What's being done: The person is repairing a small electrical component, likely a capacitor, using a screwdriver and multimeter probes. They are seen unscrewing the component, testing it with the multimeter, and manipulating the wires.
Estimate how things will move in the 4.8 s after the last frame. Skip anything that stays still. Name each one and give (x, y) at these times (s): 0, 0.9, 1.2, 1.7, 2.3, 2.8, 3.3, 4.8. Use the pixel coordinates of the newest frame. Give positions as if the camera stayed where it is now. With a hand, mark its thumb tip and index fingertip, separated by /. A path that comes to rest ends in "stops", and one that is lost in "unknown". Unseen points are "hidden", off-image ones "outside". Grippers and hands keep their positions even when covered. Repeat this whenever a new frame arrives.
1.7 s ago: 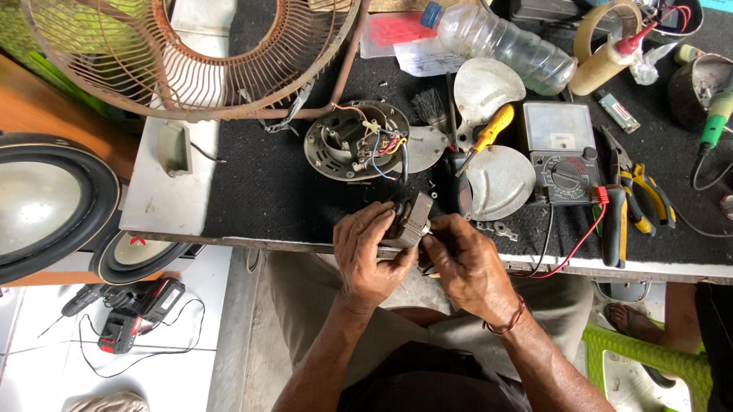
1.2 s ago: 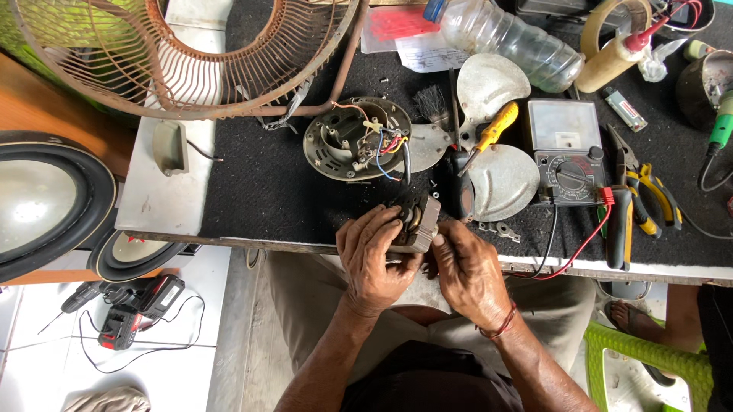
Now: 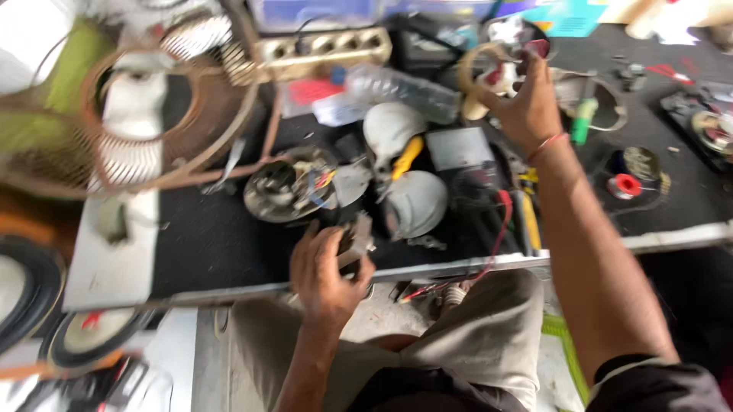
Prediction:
small metal fan motor: (354, 240) (350, 244) (348, 246) (345, 246) (346, 245) (345, 246) (340, 243) (255, 251)
round motor cover with wires: (289, 184) (289, 184) (289, 184) (289, 184) (289, 184) (289, 184) (289, 184) (273, 189)
oil bottle with red nozzle: (486, 94) (393, 201) (364, 212) (354, 209) (351, 208) (354, 206) (380, 206) (328, 109)
left hand: (359, 249)/(337, 231) (358, 258)/(333, 240) (356, 257)/(331, 242) (356, 258)/(328, 241) (357, 258)/(329, 242) (355, 258)/(328, 241) (352, 253)/(317, 237) (261, 265)/(240, 239)
right hand: (480, 95)/(519, 51) (401, 197)/(379, 178) (378, 195)/(349, 192) (372, 191)/(337, 192) (370, 193)/(335, 192) (372, 193)/(337, 193) (389, 202)/(358, 185) (332, 126)/(335, 93)

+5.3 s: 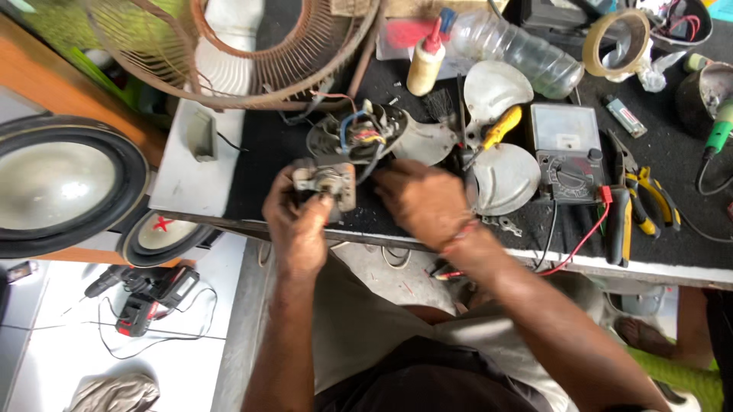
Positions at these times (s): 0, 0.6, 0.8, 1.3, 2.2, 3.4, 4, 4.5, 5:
small metal fan motor: (325, 185) (341, 189) (357, 192) (371, 195) (384, 208) (381, 204) (341, 194) (379, 201) (390, 210)
round motor cover with wires: (357, 133) (359, 135) (365, 138) (373, 136) (373, 136) (373, 136) (355, 132) (368, 134) (365, 136)
three-bladed metal fan propeller: (474, 137) (474, 137) (474, 137) (474, 137) (474, 137) (474, 137) (469, 117) stops
thin metal bolt: (392, 180) (415, 185) (412, 186) (398, 191) (406, 209) hidden hidden hidden hidden
left hand: (327, 195)/(313, 172) (345, 198)/(332, 181) (362, 198)/(346, 182) (392, 202)/(369, 175) (392, 228)/(370, 191) (389, 223)/(368, 193) (358, 214)/(329, 184) (383, 216)/(370, 183) (389, 229)/(385, 199)
right hand: (376, 185)/(378, 186) (418, 195)/(421, 182) (420, 195)/(426, 190) (407, 198)/(413, 195) (411, 215)/(412, 216) (459, 172)/(453, 169) (423, 134)/(421, 134) (441, 188)/(441, 195) (435, 201)/(441, 194)

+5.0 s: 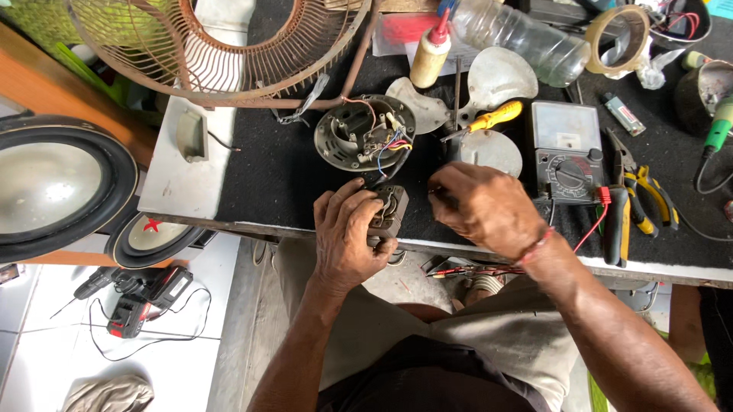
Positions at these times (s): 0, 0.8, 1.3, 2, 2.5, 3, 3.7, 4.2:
small metal fan motor: (387, 212) (367, 204) (360, 200) (368, 211) (370, 212) (368, 223) stops
left hand: (386, 231)/(382, 202) (373, 219)/(353, 182) (363, 217)/(353, 173) (375, 227)/(363, 186) (374, 223)/(365, 182) (367, 210)/(361, 196) (355, 228)/(367, 192) (362, 227)/(373, 188)
right hand: (433, 202)/(439, 195) (398, 222)/(398, 209) (392, 207)/(396, 199) (403, 221)/(401, 213) (404, 220)/(405, 211) (411, 231)/(406, 223) (393, 211)/(392, 204) (397, 211)/(393, 203)

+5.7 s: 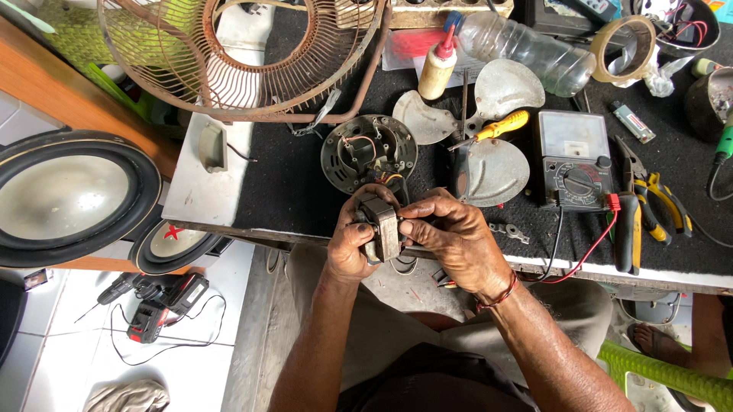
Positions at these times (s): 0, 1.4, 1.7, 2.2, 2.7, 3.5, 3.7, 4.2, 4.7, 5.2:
round motor cover with wires: (369, 154) (369, 154) (369, 154) (369, 154) (369, 154) (369, 154) (369, 154) (369, 154) (374, 166) (384, 163)
left hand: (369, 232)/(388, 200) (372, 226)/(390, 197) (371, 225)/(387, 197) (372, 226)/(385, 196) (370, 226)/(386, 198) (377, 232)/(392, 201) (377, 233)/(392, 201) (360, 229)/(381, 196) (350, 231)/(372, 188) (356, 228)/(377, 188)
right hand: (400, 226)/(403, 219) (399, 227)/(402, 217) (406, 222)/(408, 211) (406, 228)/(408, 217) (401, 228)/(404, 218) (408, 221)/(406, 217) (409, 218)/(407, 215) (419, 217)/(416, 216) (391, 229)/(392, 221) (395, 223)/(392, 219)

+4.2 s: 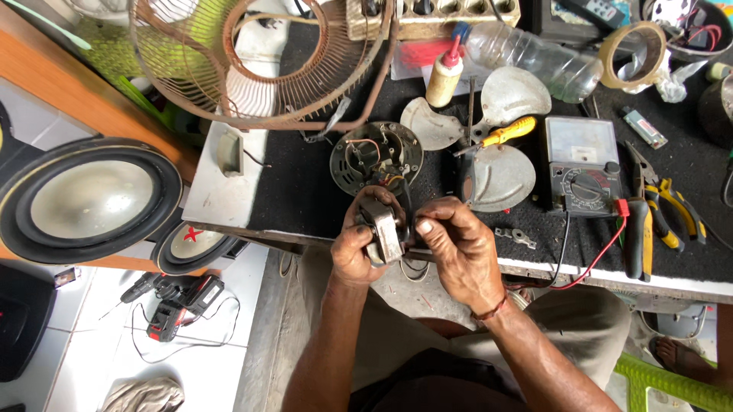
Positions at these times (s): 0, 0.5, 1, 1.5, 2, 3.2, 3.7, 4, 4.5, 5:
small metal fan motor: (381, 233) (371, 233) (377, 232) (391, 232) (398, 235) (404, 237) (407, 239) stops
round motor cover with wires: (376, 159) (381, 172) (394, 170) stops
left hand: (366, 231)/(386, 200) (355, 232)/(377, 192) (361, 229)/(382, 192) (374, 229)/(394, 192) (380, 232)/(402, 196) (392, 232)/(415, 198) stops
right hand: (423, 221)/(420, 219) (393, 230)/(395, 222) (397, 224)/(395, 221) (412, 221)/(411, 213) (424, 227)/(419, 223) (422, 235)/(427, 226) (434, 234)/(433, 222) (429, 239)/(430, 229) (431, 239)/(434, 233) (435, 230)/(433, 225)

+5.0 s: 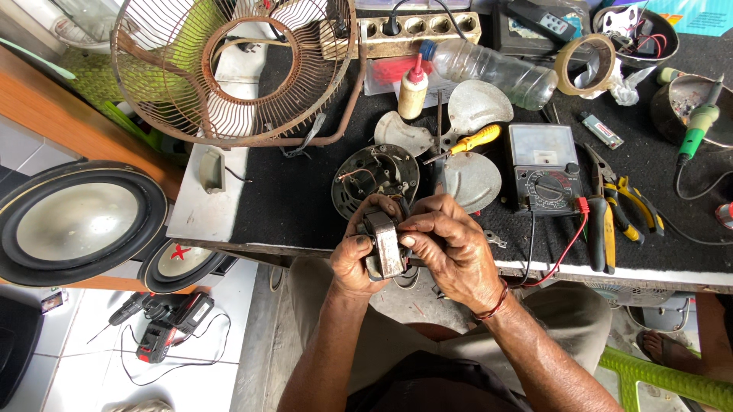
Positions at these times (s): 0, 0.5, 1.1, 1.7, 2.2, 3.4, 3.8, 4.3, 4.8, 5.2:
small metal fan motor: (384, 245) (384, 247) (385, 246) (385, 246) (390, 247) (386, 246) (374, 233) (377, 220) (390, 221) (397, 222)
round motor cover with wires: (374, 181) (374, 181) (374, 181) (374, 181) (374, 181) (374, 181) (361, 168) stops
yellow-handled screwdriver: (471, 141) (471, 141) (471, 141) (471, 141) (471, 141) (471, 141) (464, 145) (468, 143) (462, 254) (481, 285)
left hand: (367, 238)/(388, 207) (370, 241)/(392, 210) (371, 239)/(391, 210) (369, 239)/(390, 211) (375, 240)/(392, 213) (369, 240)/(388, 211) (361, 227)/(370, 201) (396, 229)/(372, 197) (409, 224)/(382, 208) (413, 225)/(391, 202)
right hand: (403, 233)/(402, 228) (404, 232)/(406, 230) (405, 233)/(405, 229) (407, 228)/(399, 232) (414, 221)/(405, 232) (406, 220)/(399, 230) (453, 155)/(449, 142) (481, 149)/(474, 137) (469, 271)/(473, 242) (484, 302)/(492, 279)

